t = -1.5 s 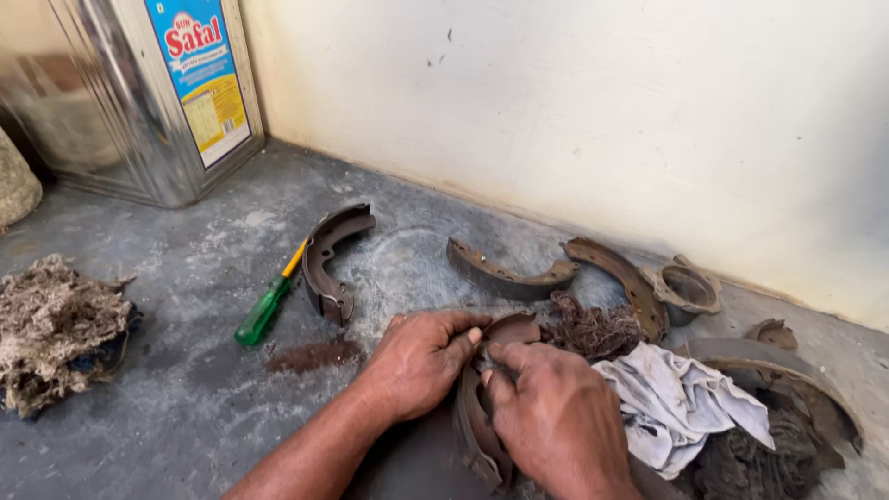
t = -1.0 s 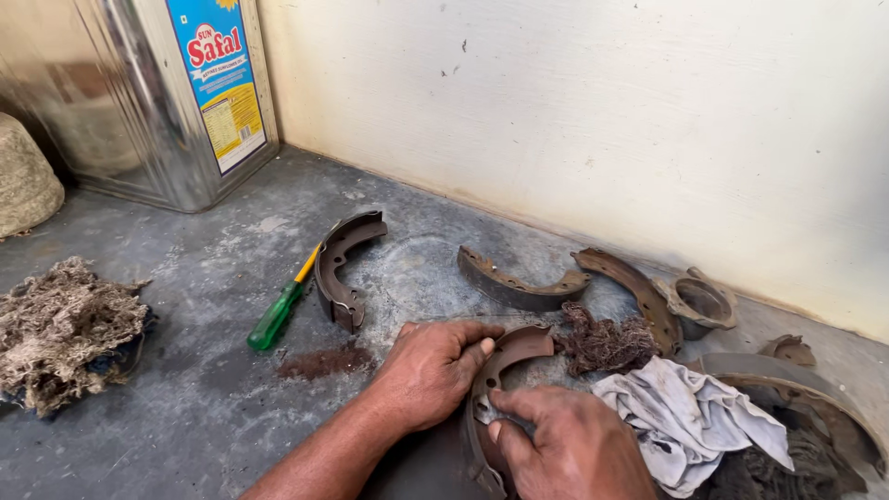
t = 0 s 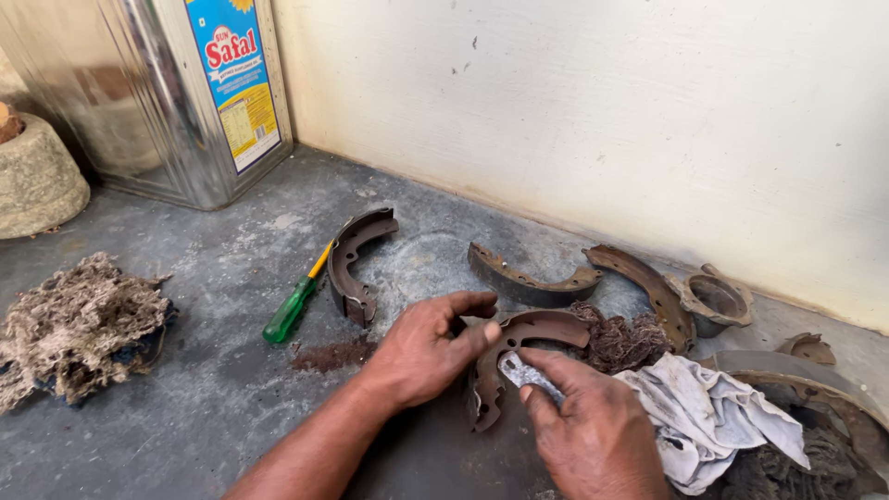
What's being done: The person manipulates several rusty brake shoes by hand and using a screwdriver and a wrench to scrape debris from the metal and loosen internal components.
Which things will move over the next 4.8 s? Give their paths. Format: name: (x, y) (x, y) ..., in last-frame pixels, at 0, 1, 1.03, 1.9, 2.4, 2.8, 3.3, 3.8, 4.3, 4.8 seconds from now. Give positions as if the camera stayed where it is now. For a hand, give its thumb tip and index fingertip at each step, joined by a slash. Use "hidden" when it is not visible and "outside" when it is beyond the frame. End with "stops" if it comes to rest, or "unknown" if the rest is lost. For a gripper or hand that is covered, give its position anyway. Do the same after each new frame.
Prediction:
rusty curved brake shoe: (511, 335) (544, 340) (543, 339) (545, 337) (544, 335) (548, 340) (548, 337) (545, 335) stops
flat metal scraper tool: (526, 375) (524, 380) (522, 380) (516, 387) (512, 379) (522, 372) (502, 378) stops
left hand: (501, 330)/(491, 293) (481, 423)/(507, 319) (482, 421)/(507, 319) (480, 424)/(507, 324) (480, 419)/(506, 319) (482, 423)/(507, 324) (482, 423)/(508, 324) (475, 425)/(507, 318) stops
right hand: (519, 388)/(526, 350) (519, 391)/(525, 357) (521, 393)/(526, 360) (504, 396)/(509, 356) (506, 382)/(513, 349) (520, 381)/(529, 355) (498, 383)/(501, 349) (498, 396)/(503, 358) (511, 397)/(519, 364) (511, 402)/(519, 371)

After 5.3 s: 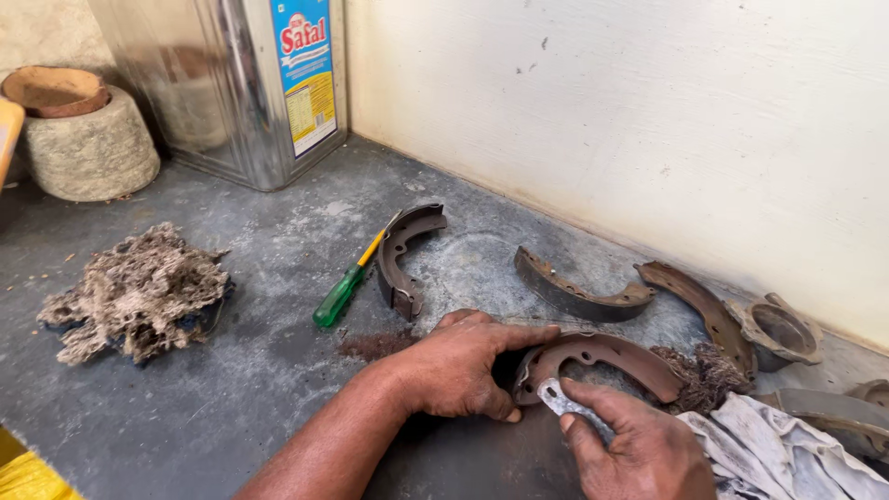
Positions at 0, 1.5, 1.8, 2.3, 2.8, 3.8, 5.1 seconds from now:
flat metal scraper tool: (564, 403) (560, 411) (562, 411) (574, 418) (556, 400) (543, 406) (549, 396)
left hand: (505, 426)/(552, 329) (511, 434)/(554, 331) (509, 432)/(553, 331) (517, 440)/(563, 336) stops
right hand: (568, 423)/(570, 387) (558, 431)/(557, 400) (569, 434)/(576, 402) (590, 449)/(590, 419) (557, 411)/(561, 392) (548, 409)/(556, 384) (554, 412)/(562, 381)

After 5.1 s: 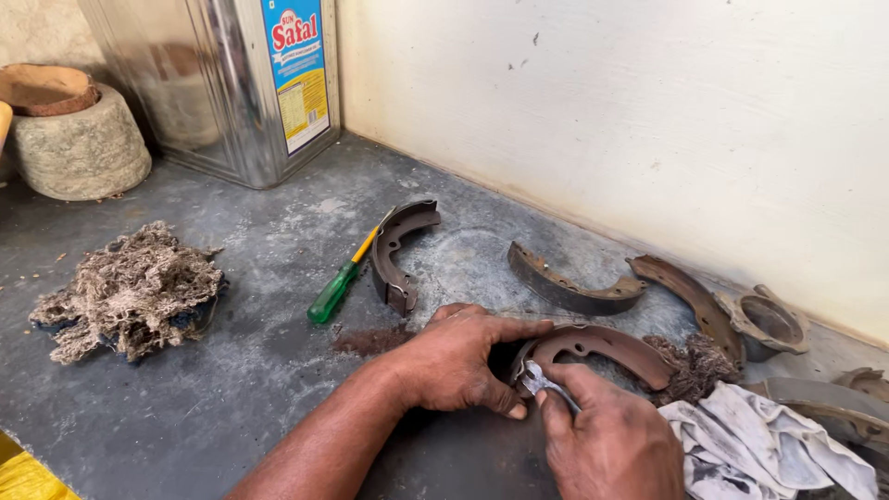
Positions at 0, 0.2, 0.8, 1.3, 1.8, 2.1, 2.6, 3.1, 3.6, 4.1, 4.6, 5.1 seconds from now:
right hand: (548, 400)/(556, 369) (540, 401)/(548, 375) (548, 401)/(561, 381) (550, 409)/(549, 397) (551, 402)/(555, 382) (555, 391)/(559, 379) (555, 389)/(567, 365) (554, 389)/(563, 370) (540, 373)/(549, 357) (530, 380)/(536, 356) (541, 388)/(546, 367) (546, 398)/(550, 379)

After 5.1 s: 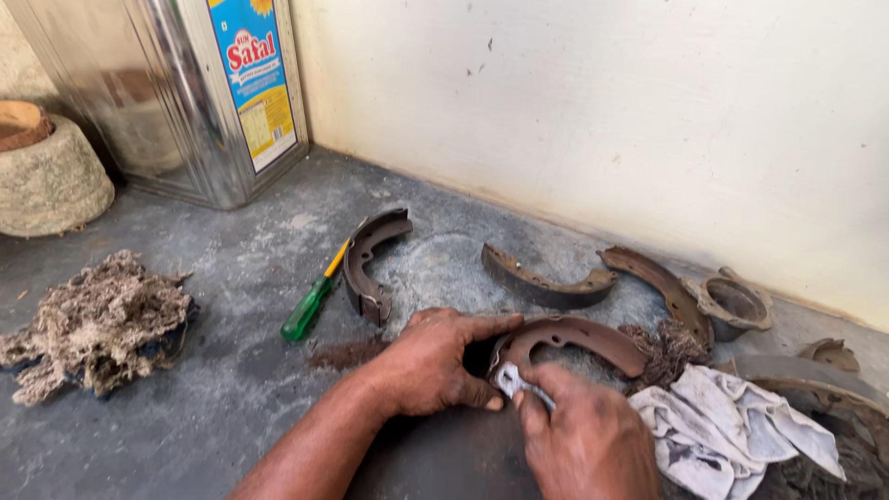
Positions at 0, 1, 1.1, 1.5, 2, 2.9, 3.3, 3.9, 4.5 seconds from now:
right hand: (525, 400)/(529, 381) (523, 404)/(532, 380) (511, 402)/(519, 378) (513, 399)/(519, 382) (545, 431)/(549, 394) (523, 419)/(521, 391) (519, 411)/(520, 388) (518, 399)/(521, 381) (521, 402)/(522, 375)

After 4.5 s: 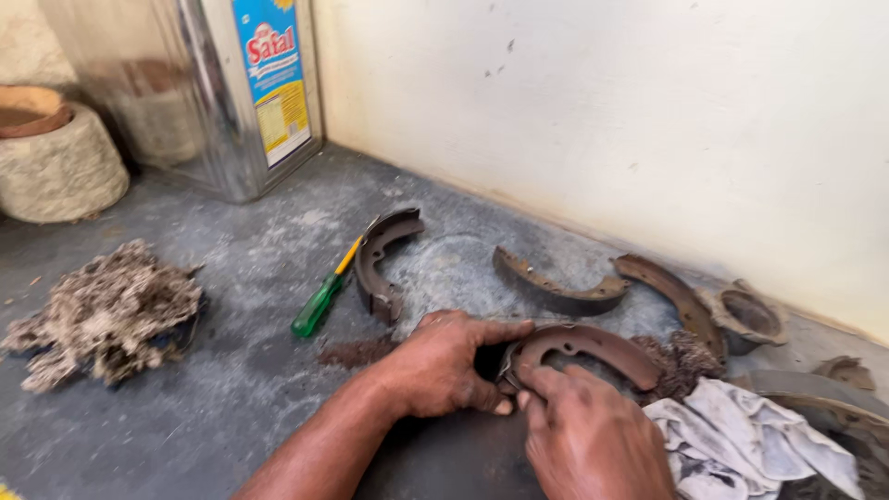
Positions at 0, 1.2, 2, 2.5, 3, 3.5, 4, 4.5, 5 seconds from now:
flat metal scraper tool: (514, 381) (519, 398) (519, 384) (520, 388) (531, 402) (540, 381) (542, 374) (519, 392) (563, 364)
right hand: (531, 402)/(532, 375) (533, 420)/(532, 390) (530, 401)/(533, 384) (528, 401)/(532, 376) (529, 412)/(532, 384) (556, 405)/(555, 379) (557, 395)/(560, 373) (523, 404)/(529, 367) (566, 384)/(574, 365)

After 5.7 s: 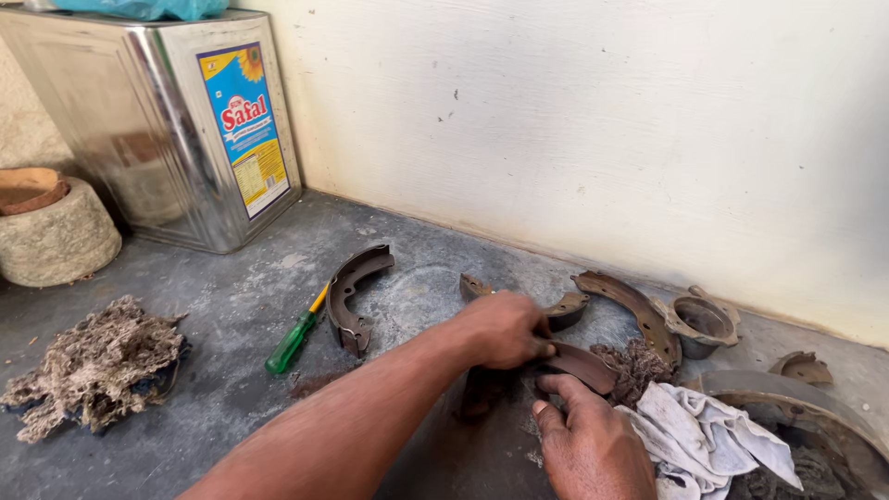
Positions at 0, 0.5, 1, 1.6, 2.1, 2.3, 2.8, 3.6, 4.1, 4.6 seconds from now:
rusty curved brake shoe: (549, 358) (469, 321) (442, 332) (420, 336) stops
flat metal scraper tool: (547, 396) (565, 400) (532, 415) (500, 420) (478, 409) (482, 410) (470, 416) (481, 412) (472, 422) (473, 421)
left hand: (555, 359)/(546, 341) (458, 281)/(469, 280) (427, 262)/(457, 271) (404, 257)/(430, 275) (406, 258)/(433, 272) (407, 259)/(434, 273) (409, 260)/(435, 278) (407, 260)/(433, 278) (409, 257)/(435, 276) (416, 260)/(439, 275)
right hand: (538, 404)/(546, 387) (557, 410)/(570, 386) (549, 441)/(546, 432) (515, 445)/(517, 419) (501, 441)/(483, 377) (498, 431)/(485, 392) (490, 453)/(482, 405) (511, 448)/(495, 404) (499, 456)/(481, 404) (498, 456)/(482, 397)

